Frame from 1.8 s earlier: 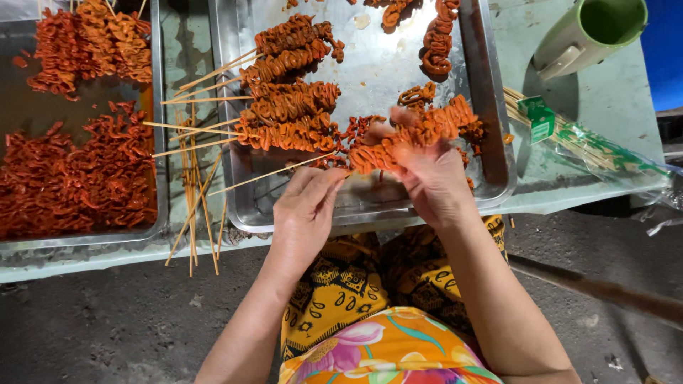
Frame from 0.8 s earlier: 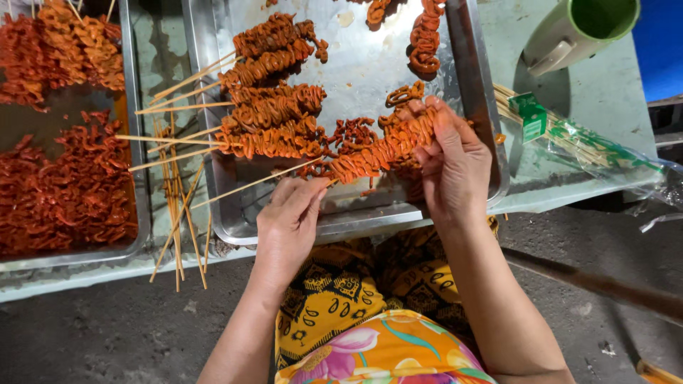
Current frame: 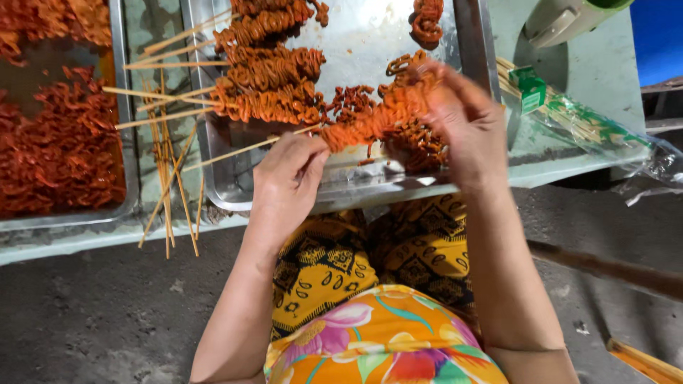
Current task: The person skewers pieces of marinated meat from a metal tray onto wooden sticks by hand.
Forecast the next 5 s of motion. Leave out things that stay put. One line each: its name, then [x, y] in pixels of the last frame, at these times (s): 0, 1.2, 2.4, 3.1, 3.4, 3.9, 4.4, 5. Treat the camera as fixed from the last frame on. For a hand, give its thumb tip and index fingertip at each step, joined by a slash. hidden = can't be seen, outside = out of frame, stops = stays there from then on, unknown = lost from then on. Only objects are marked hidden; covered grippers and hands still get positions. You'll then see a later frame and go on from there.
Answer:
skewer of orange marinated meat: [379, 115] [364, 105] [374, 115] [377, 113] [374, 113] [366, 115] [336, 39] outside
left hand: [321, 152]/[319, 145] [309, 146]/[305, 140] [321, 150]/[319, 141] [323, 151]/[319, 142] [324, 150]/[318, 141] [320, 146]/[317, 135] [273, 85]/[267, 74] outside
right hand: [436, 96]/[434, 72] [442, 95]/[444, 83] [446, 85]/[442, 77] [439, 87]/[438, 76] [428, 90]/[431, 63] [420, 87]/[422, 61] [408, 134]/[412, 112] [414, 134]/[418, 113]

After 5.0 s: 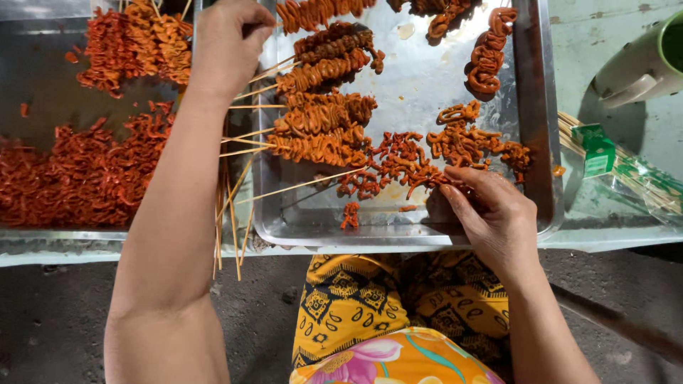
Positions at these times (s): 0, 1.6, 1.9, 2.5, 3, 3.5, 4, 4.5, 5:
skewer of orange marinated meat: [322, 10] [280, 16] [283, 20] [290, 31] hidden hidden hidden hidden hidden
skewer of thick coiled orange meat: [322, 71] [322, 71] [316, 67] [404, 87] [475, 121] [463, 113] [444, 111] [459, 101] [477, 121]
left hand: [270, 28]/[270, 19] [248, 22]/[245, 18] [263, 82]/[266, 80] [342, 135]/[343, 124] [400, 174]/[398, 166] [398, 175]/[393, 164] [388, 168]/[384, 155] [391, 172]/[383, 159] [402, 179]/[394, 169]
right hand: [448, 189]/[454, 170] [426, 181]/[424, 161] [425, 182]/[423, 163] [428, 177]/[423, 164] [431, 177]/[439, 153] [420, 176]/[429, 159] [418, 182]/[421, 170] [423, 180]/[432, 151] [415, 184]/[418, 168]

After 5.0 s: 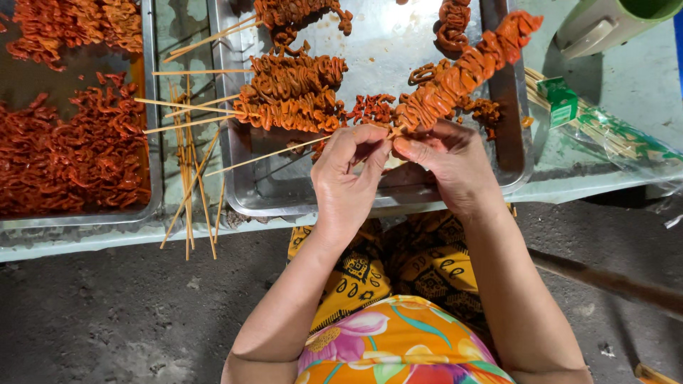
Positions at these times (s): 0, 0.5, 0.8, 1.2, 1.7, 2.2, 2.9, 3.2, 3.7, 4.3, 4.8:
skewer of thick coiled orange meat: [461, 77] [452, 64] [461, 73] [461, 77] [466, 84] [463, 90] [456, 96] [454, 99] [452, 108] [451, 115] [445, 117]
left hand: [388, 143]/[380, 132] [382, 140]/[374, 125] [385, 142]/[378, 129] [385, 145]/[379, 130] [387, 146]/[386, 134] [391, 145]/[388, 134] [395, 146]/[391, 135] [395, 148]/[393, 136] [395, 150]/[395, 139] stops
right hand: [402, 148]/[403, 133] [397, 159]/[392, 147] [403, 145]/[402, 127] [402, 143]/[402, 134] [414, 134]/[417, 111] [442, 116]/[443, 102] [425, 121]/[428, 104] [448, 106]/[448, 104] [467, 98]/[457, 87] [537, 77]/[513, 61] [510, 80]/[496, 71]

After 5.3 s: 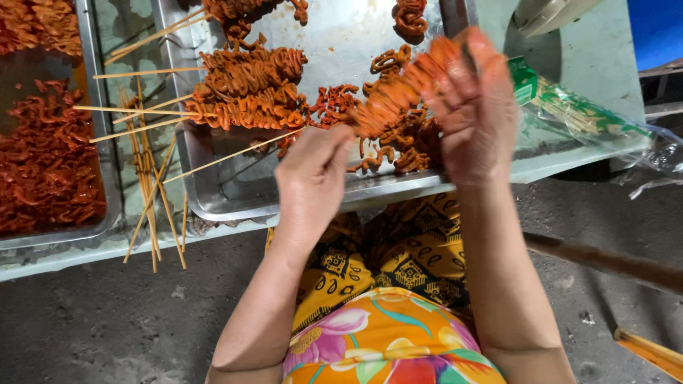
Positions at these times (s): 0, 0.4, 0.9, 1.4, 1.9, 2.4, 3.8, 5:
skewer of thick coiled orange meat: [403, 90] [328, 67] [331, 66] [332, 67] [336, 65] [365, 80] [395, 108] [390, 106]
loose strip of marinated meat: [374, 160] [374, 160] [374, 160] [374, 160] [373, 160] [410, 110] [458, 73] [439, 68]
left hand: [348, 137]/[346, 127] [302, 135]/[299, 126] [302, 138]/[301, 129] [304, 135]/[301, 126] [307, 137]/[304, 127] [320, 144]/[316, 133] [335, 148]/[334, 140] [334, 148]/[331, 139]
right hand: [494, 67]/[477, 37] [453, 118]/[455, 108] [413, 118]/[406, 109] [425, 122]/[432, 101] [392, 152]/[395, 148] [427, 106]/[433, 80] [470, 60]/[465, 48] [452, 70]/[460, 52]

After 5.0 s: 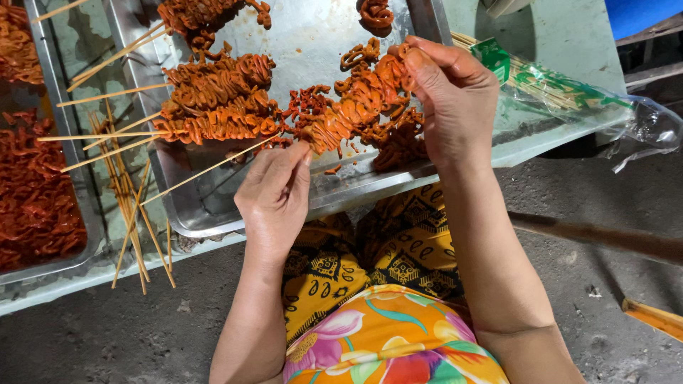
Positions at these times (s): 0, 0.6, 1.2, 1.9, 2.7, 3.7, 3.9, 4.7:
right hand: [417, 63]/[422, 43] [454, 49]/[413, 47] [454, 42]/[417, 45] [435, 56]/[437, 38] [433, 59]/[430, 45] [425, 66]/[425, 53] [419, 62]/[421, 48] [448, 66]/[399, 45]

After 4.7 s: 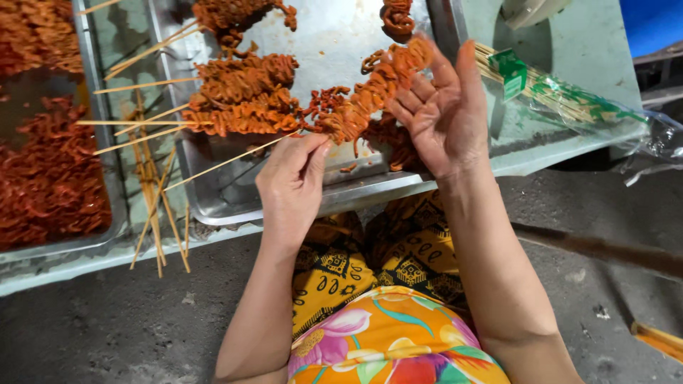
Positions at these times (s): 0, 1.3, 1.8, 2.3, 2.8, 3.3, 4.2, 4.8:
skewer of thick coiled orange meat: [371, 94] [387, 91] [382, 82] outside outside hidden hidden hidden
skewer of darker brown-orange meat: [227, 11] [227, 11] [227, 11] [227, 11] [227, 11] [227, 11] outside [250, 27]
left hand: [326, 143]/[321, 135] [324, 147]/[322, 137] [324, 142]/[321, 132] outside outside unknown
right hand: [471, 61]/[421, 41] [375, 109]/[373, 81] [357, 137]/[364, 98] [359, 139]/[347, 120] [362, 145]/[348, 126] [364, 142]/[352, 125] [360, 129]/[349, 116] [359, 127]/[349, 114]

